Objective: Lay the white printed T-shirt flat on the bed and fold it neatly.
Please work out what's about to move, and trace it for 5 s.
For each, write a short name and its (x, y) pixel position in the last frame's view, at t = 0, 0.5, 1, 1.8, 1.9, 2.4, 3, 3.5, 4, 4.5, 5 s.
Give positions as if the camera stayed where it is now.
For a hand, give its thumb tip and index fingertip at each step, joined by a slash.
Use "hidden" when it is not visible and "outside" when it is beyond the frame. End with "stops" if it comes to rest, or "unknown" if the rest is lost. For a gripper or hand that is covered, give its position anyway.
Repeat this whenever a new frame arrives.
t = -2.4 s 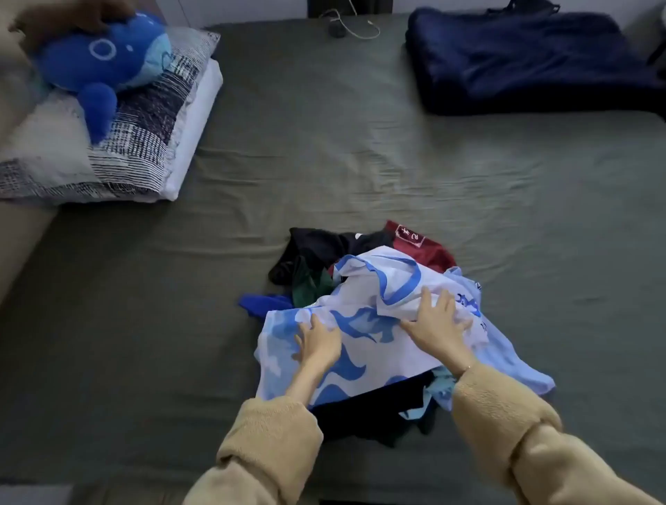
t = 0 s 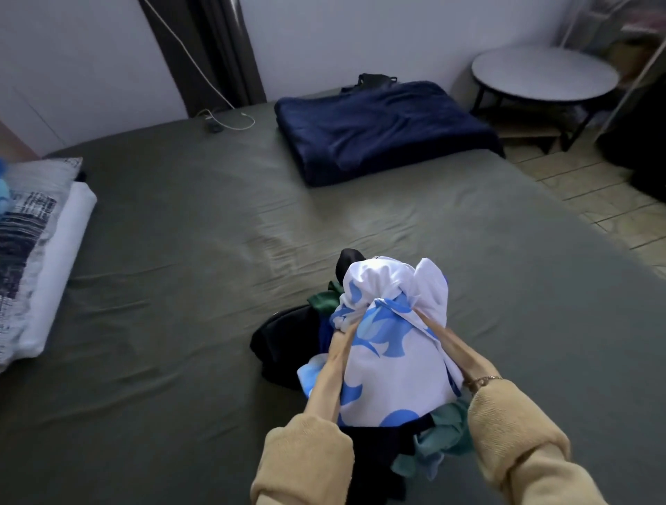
white T-shirt with blue flame print: hidden hidden (604, 298) (595, 308) (595, 308) (595, 308) (595, 308) (595, 308) (607, 312) outside (594, 210)
pile of mixed clothes: hidden hidden (561, 314) (564, 334) stops
black garment: hidden hidden (430, 372) (430, 372) (430, 372) (430, 380) (514, 292) (603, 266) (600, 264) (563, 259) hidden

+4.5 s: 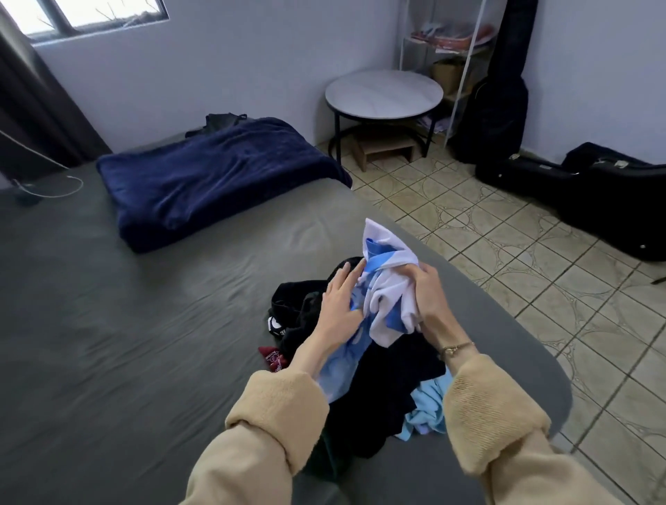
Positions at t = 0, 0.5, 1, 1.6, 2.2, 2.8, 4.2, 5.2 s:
white T-shirt with blue flame print: (380, 297) (237, 306) outside outside outside outside outside (68, 421)
left hand: (365, 304)/(364, 265) (165, 261)/(184, 266) outside outside outside outside outside outside
right hand: (390, 263)/(380, 270) (217, 219)/(202, 221) outside/(21, 421) outside outside outside outside (131, 440)/(168, 406)

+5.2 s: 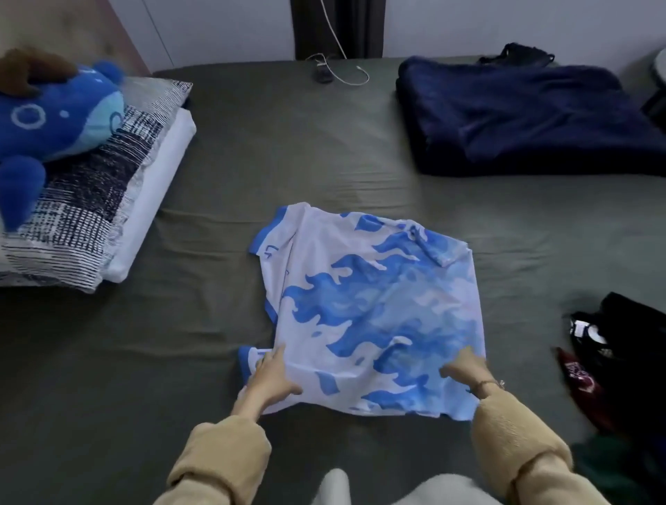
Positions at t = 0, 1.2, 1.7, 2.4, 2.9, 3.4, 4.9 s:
white T-shirt with blue flame print: (369, 312) (383, 371) (380, 294) (391, 278) (391, 377) (396, 395) (399, 389)
pile of mixed clothes: (624, 390) (624, 390) (624, 390) (624, 390) (624, 390) (624, 390) outside
left hand: (301, 389)/(282, 342) (285, 454)/(289, 450) (252, 261)/(263, 257) (273, 337)/(295, 338) (301, 487)/(306, 481) outside (496, 450)/(495, 442)
right hand: (437, 373)/(456, 358) (518, 461)/(527, 464) (539, 253)/(533, 235) (535, 325)/(529, 331) (531, 483)/(526, 487) outside outside

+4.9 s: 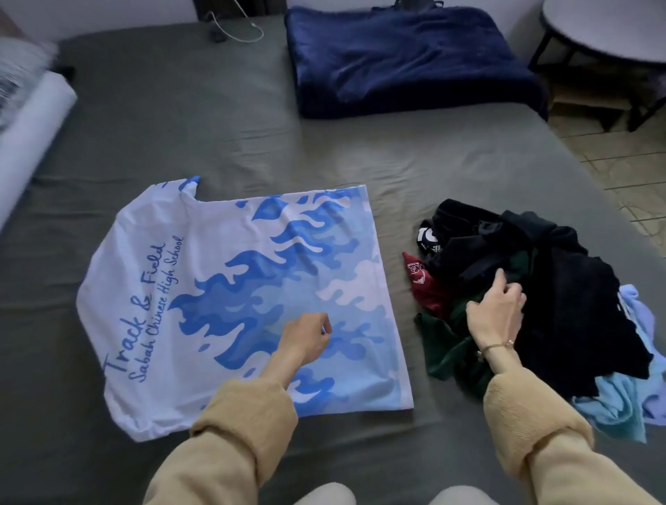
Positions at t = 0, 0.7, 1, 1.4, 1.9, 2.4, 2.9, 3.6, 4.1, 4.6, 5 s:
white T-shirt with blue flame print: (255, 302) (255, 302) (237, 303) (223, 303) (205, 307) (215, 308) (211, 313) (212, 310) (206, 318) (215, 321) (221, 320)
pile of mixed clothes: (541, 312) (380, 283) (380, 283) hidden hidden hidden hidden hidden hidden hidden hidden
left hand: (321, 329)/(327, 326) (126, 361)/(111, 347) (120, 345)/(128, 346) (95, 359)/(107, 361) (30, 469)/(53, 458) (67, 374)/(79, 376) (36, 378)/(35, 376) (52, 477)/(64, 472) outside outside/(52, 503) outside
right hand: (476, 304)/(504, 273) (243, 331)/(246, 315) (119, 370)/(143, 339) (90, 379)/(108, 355) (53, 414)/(74, 415) (61, 431)/(79, 409) (83, 446)/(99, 413) (114, 463)/(135, 464) (88, 467)/(88, 467) (104, 491)/(112, 484) outside/(145, 484)

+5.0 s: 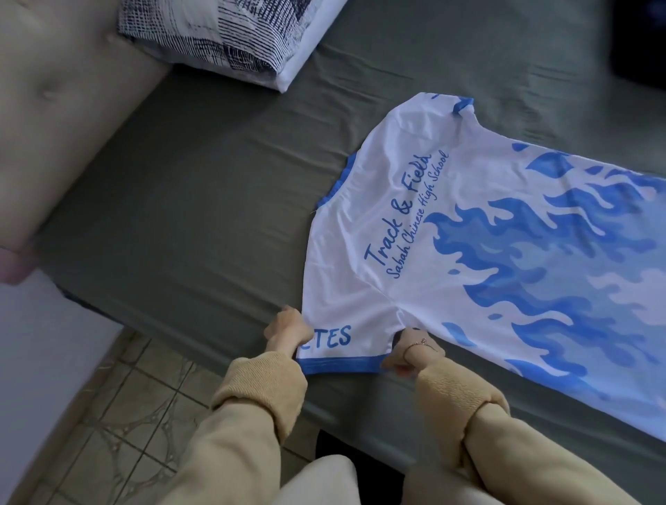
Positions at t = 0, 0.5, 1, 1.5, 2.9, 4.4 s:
white T-shirt with blue flame print: (499, 255) (492, 259) (477, 253) (477, 245) (481, 220) (467, 251)
left hand: (303, 329)/(288, 317) (313, 240)/(313, 248) (334, 182)/(329, 195) (355, 144)/(352, 152) (427, 82)/(438, 74) (516, 166)/(513, 144)
right hand: (384, 368)/(393, 355) (375, 280)/(371, 274) (378, 210)/(375, 209) (404, 167)/(401, 168) (475, 117)/(473, 111) (547, 167)/(560, 149)

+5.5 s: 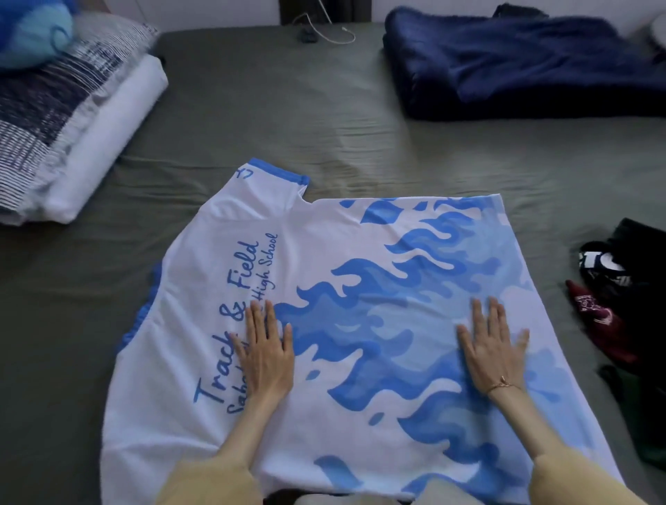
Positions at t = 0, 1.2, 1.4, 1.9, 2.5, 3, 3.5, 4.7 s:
white T-shirt with blue flame print: (343, 338) (343, 338) (343, 338) (343, 338) (343, 338) (343, 338) (341, 321) (334, 278)
left hand: (287, 327)/(263, 300) (261, 493)/(281, 415) (240, 489)/(269, 421) (236, 503)/(261, 420) (247, 493)/(250, 409) outside/(246, 435) outside/(256, 444) (286, 317)/(280, 302)
right hand: (459, 322)/(477, 297) (443, 492)/(408, 412) (464, 483)/(413, 411) (462, 491)/(427, 416) (423, 448)/(443, 401) (483, 497)/(470, 425) (522, 486)/(511, 445) (543, 320)/(549, 330)

